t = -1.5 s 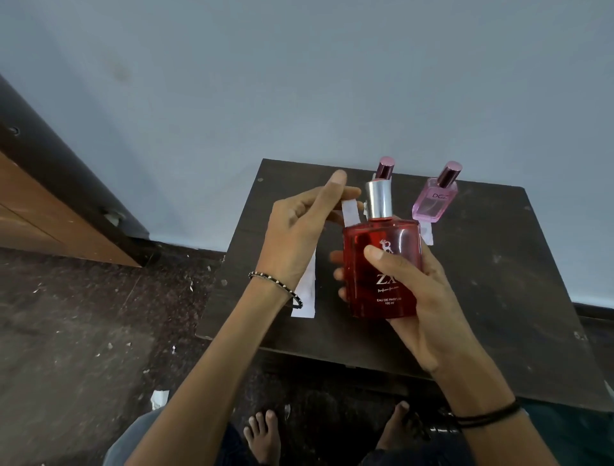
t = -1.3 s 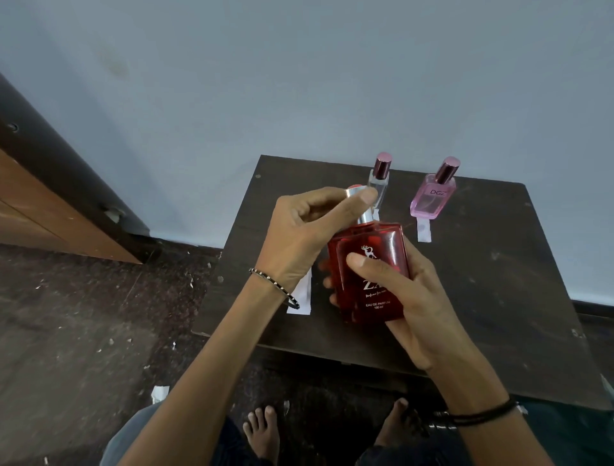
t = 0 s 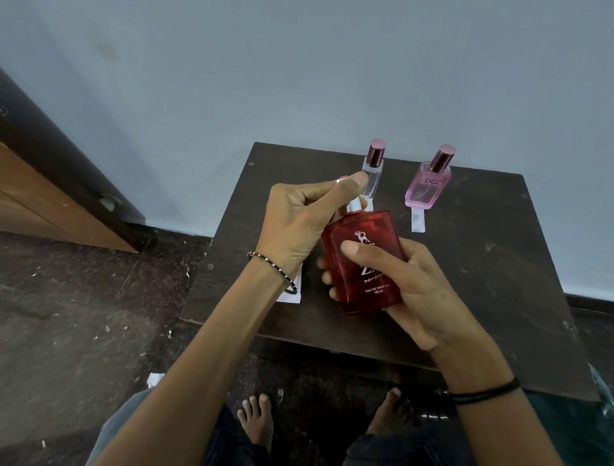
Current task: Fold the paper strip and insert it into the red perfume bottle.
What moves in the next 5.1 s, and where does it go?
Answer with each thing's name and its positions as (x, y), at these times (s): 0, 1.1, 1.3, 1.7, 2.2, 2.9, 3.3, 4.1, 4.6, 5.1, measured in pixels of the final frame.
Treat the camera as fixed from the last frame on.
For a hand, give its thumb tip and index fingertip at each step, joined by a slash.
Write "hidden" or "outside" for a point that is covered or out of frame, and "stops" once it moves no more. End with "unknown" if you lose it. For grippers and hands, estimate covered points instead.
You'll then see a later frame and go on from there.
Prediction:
red perfume bottle: (366, 261) (376, 256) (371, 255) (368, 257) (400, 259) (368, 272) (370, 263) (373, 264) (406, 257) (505, 244)
silver bottle cap: (348, 195) (336, 200) (342, 204) (343, 205) (334, 196) (334, 190) (352, 198) (361, 202) (403, 197) (525, 176)
small white paper strip: hidden (351, 217) (351, 226) (354, 229) (353, 213) (349, 196) hidden hidden (376, 211) (424, 241)
left hand: (357, 179)/(352, 204) (339, 178)/(345, 196) (346, 183)/(354, 203) (346, 187)/(359, 204) (335, 177)/(349, 196) (334, 170)/(347, 188) (348, 180)/(362, 198) (368, 194)/(362, 222) (351, 177)/(376, 204) (424, 240)/(426, 228)
right hand: (347, 249)/(332, 242) (348, 251)/(368, 192) (338, 259)/(364, 198) (336, 256)/(363, 201) (372, 235)/(407, 216) (382, 218)/(345, 239) (393, 209)/(358, 229) (398, 213)/(394, 232) (410, 229)/(424, 229) (508, 220)/(508, 206)

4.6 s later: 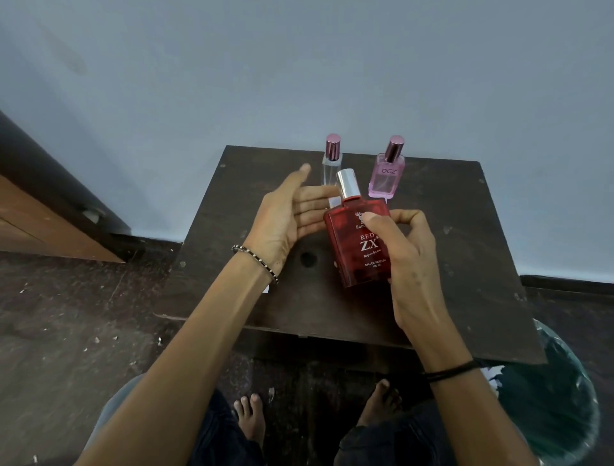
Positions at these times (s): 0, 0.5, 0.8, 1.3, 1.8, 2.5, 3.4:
red perfume bottle: (362, 241) (448, 223) (484, 186) (473, 163) (456, 171) stops
silver bottle cap: (348, 184) (452, 157) (504, 123) (504, 112) (481, 129) stops
small white paper strip: (335, 202) (384, 227) (419, 228) (441, 210) (444, 210) (437, 212) (437, 212)
left hand: (308, 170)/(335, 195) (382, 226)/(385, 215) (419, 230)/(414, 217) (440, 205)/(437, 201) (442, 205)/(432, 198) (420, 217)/(422, 220) (236, 212)/(240, 208)
right hand: (362, 215)/(378, 215) (448, 200)/(449, 188) (491, 165)/(490, 153) (480, 153)/(485, 135) (462, 169)/(464, 149) (483, 209)/(503, 187) (262, 275)/(261, 242)

